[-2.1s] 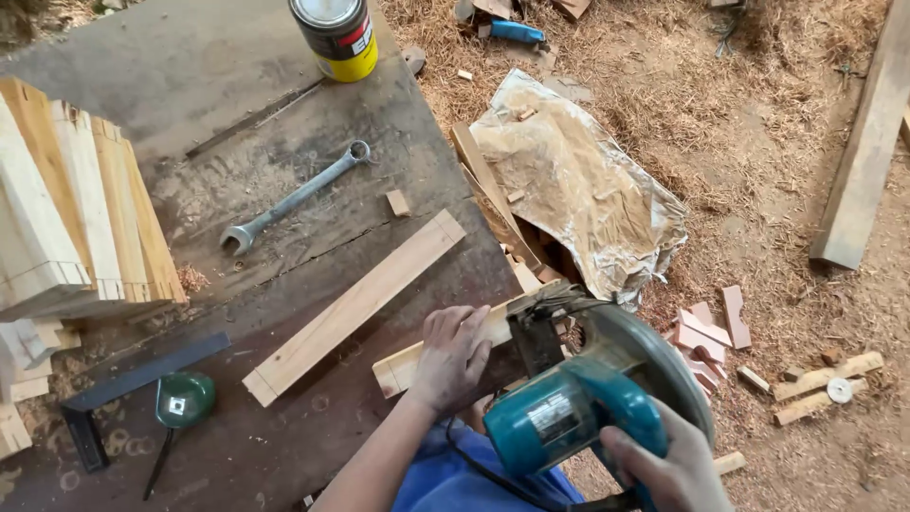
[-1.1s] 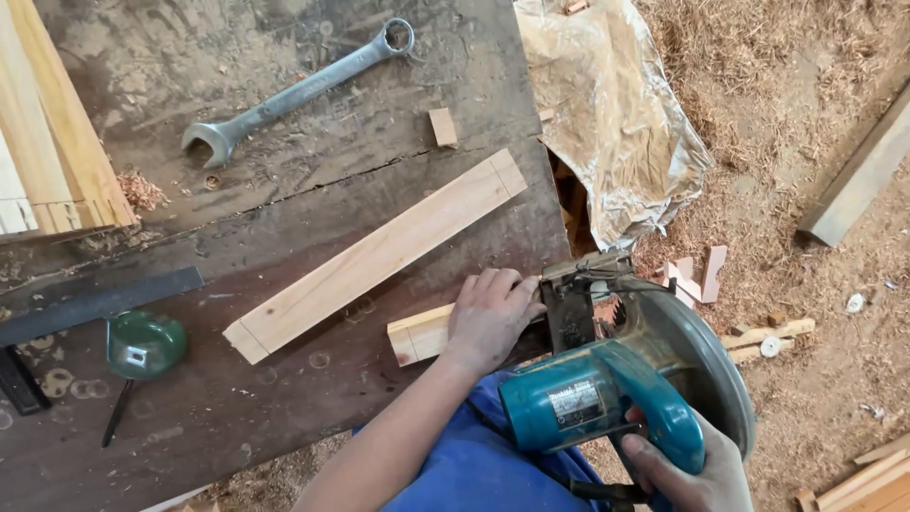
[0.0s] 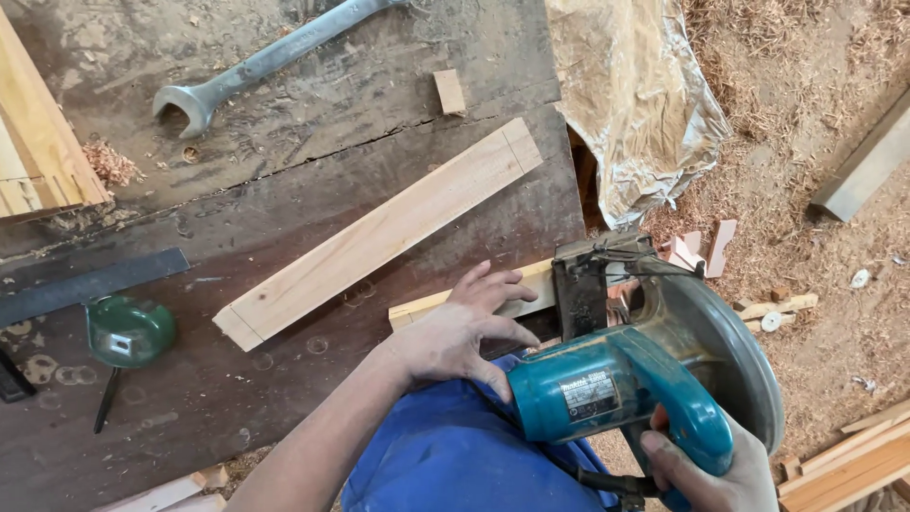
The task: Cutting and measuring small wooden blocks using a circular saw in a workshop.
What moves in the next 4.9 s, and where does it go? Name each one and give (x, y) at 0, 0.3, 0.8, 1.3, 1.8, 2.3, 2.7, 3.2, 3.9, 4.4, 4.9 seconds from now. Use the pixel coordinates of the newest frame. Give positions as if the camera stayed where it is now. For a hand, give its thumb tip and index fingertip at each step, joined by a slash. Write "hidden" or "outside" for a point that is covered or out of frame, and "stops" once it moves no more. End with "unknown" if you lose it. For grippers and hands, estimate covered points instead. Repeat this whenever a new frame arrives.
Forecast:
left hand: (505, 407)/(538, 339) (501, 406)/(531, 357) (500, 404)/(533, 356) (500, 405)/(531, 358) (499, 402)/(533, 355) (496, 401)/(530, 354) (495, 400)/(529, 351) (490, 395)/(526, 347) (491, 392)/(526, 344) stops

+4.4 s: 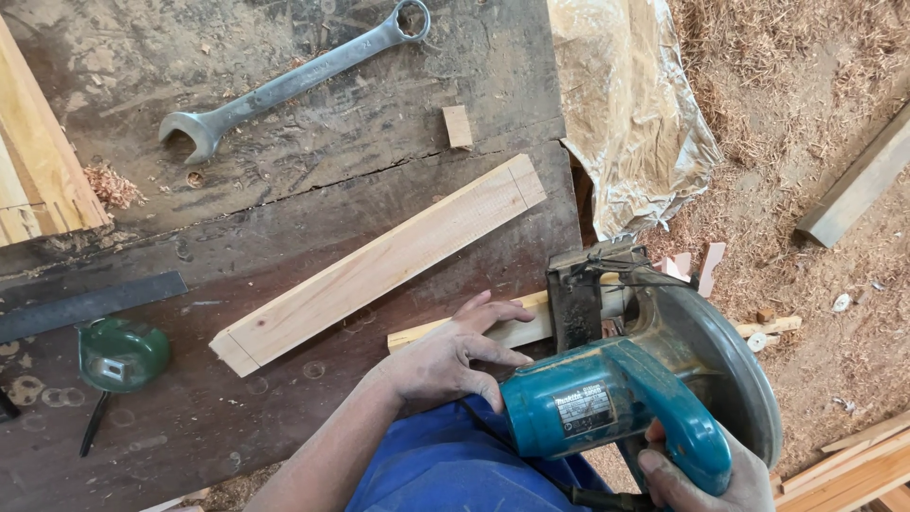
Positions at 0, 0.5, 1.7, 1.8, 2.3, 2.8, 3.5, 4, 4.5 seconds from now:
teal circular saw: (643, 380) (640, 377) (642, 372) (641, 371) (643, 366) (641, 356) (729, 457) outside (539, 497)
pale wooden board with marked ends: (512, 320) (508, 322) (510, 325) (510, 324) (512, 324) (513, 329) (544, 346) (597, 396) (591, 396)
left hand: (500, 415)/(532, 369) (496, 414)/(529, 364) (499, 398)/(527, 356) (500, 398)/(527, 356) (498, 388)/(523, 347) (492, 377)/(520, 342) (498, 319)/(513, 307) (699, 372)/(712, 327) (610, 398)/(648, 338)
right hand: (647, 459)/(660, 435) (643, 457)/(661, 432) (647, 454)/(665, 428) (647, 453)/(666, 426) (650, 448)/(669, 421) (644, 440)/(661, 407) outside outside/(591, 505) (562, 500)/(554, 487)

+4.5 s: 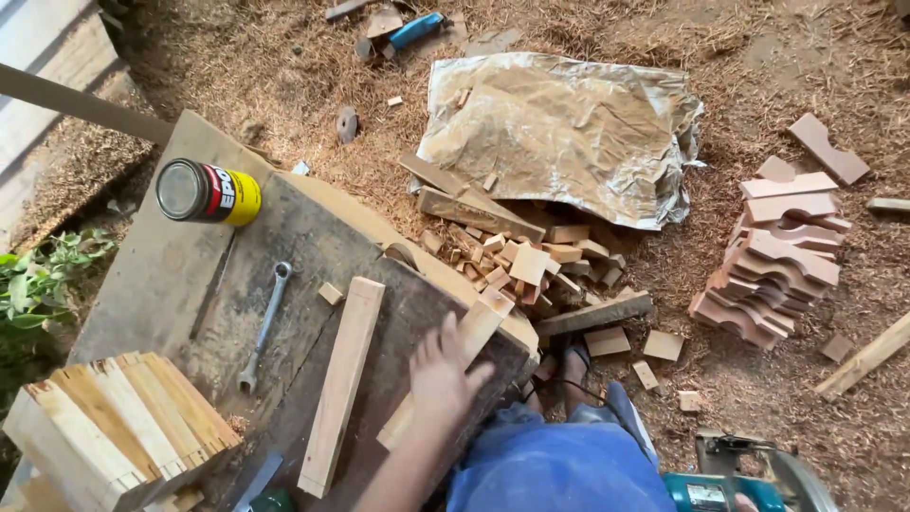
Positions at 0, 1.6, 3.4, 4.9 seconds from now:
teal circular saw: (739, 484) hidden hidden (478, 326)
pale wooden board with marked ends: (446, 367) (442, 453) (432, 360) (410, 344)
left hand: (486, 356)/(448, 307) (457, 484)/(449, 404) (447, 382)/(423, 346) (432, 337)/(411, 313)

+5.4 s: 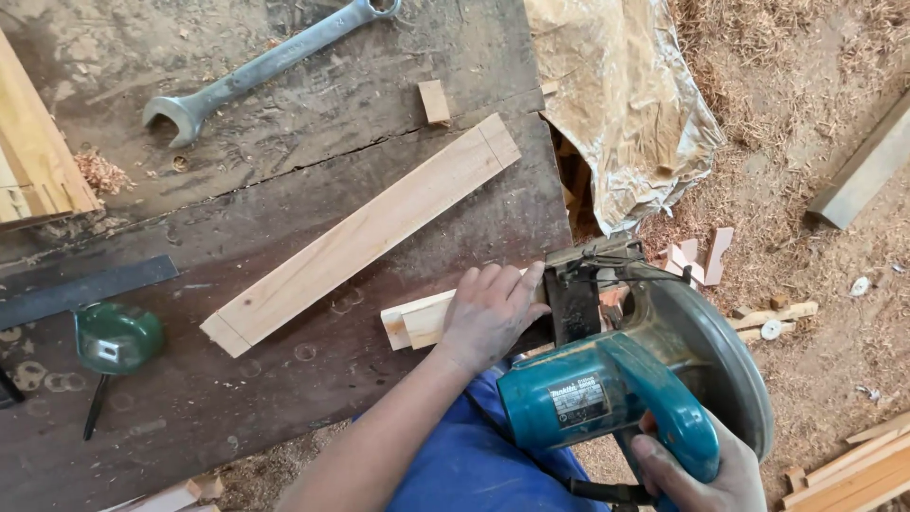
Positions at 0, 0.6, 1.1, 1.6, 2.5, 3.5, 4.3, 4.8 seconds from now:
left hand: (543, 317)/(542, 265) (496, 405)/(515, 336) (491, 402)/(510, 355) (490, 400)/(510, 354) (488, 398)/(506, 363) (487, 398)/(504, 365) (485, 391)/(502, 360) (482, 387)/(497, 359)

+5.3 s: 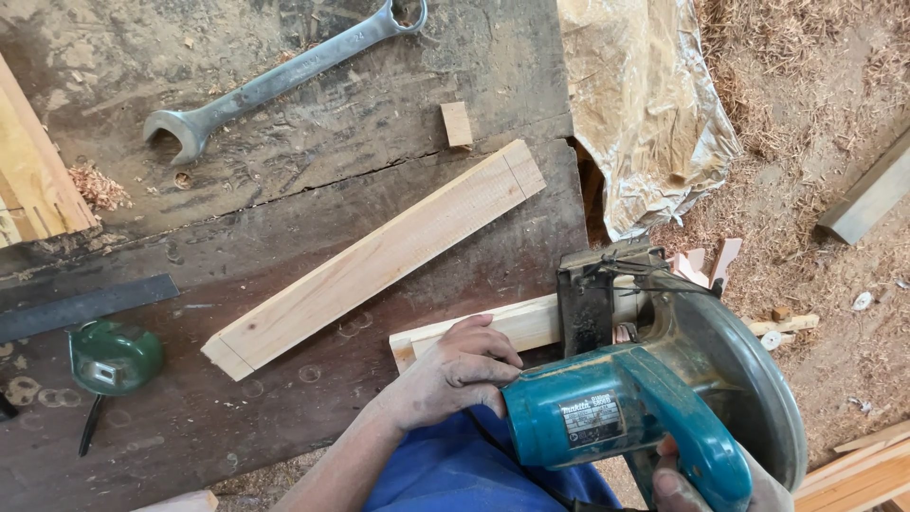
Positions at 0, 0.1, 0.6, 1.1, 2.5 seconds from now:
teal circular saw: (654, 387) (653, 385) (652, 382) (652, 382) (654, 368)
left hand: (505, 414)/(519, 385) (504, 414)/(518, 384) (503, 411)/(516, 380) (502, 406)/(514, 376) (499, 394)/(512, 361)
right hand: (660, 466)/(678, 445) (660, 464)/(678, 445) (656, 465)/(677, 439) (658, 460)/(678, 434) (660, 454)/(674, 418)

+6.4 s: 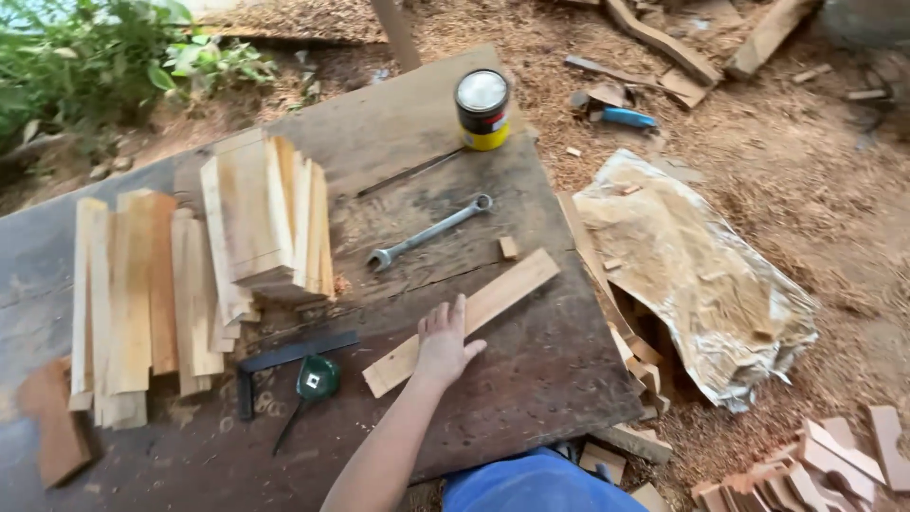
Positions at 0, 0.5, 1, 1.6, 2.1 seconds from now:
teal circular saw: hidden hidden (770, 487) (663, 386) (660, 387)
pale wooden board with marked ends: (462, 321) (529, 382) (538, 367) (526, 358) (520, 353)
left hand: (483, 338)/(461, 295) (540, 401)/(540, 355) (555, 386)/(555, 342) (560, 374)/(559, 334) (548, 403)/(554, 359)

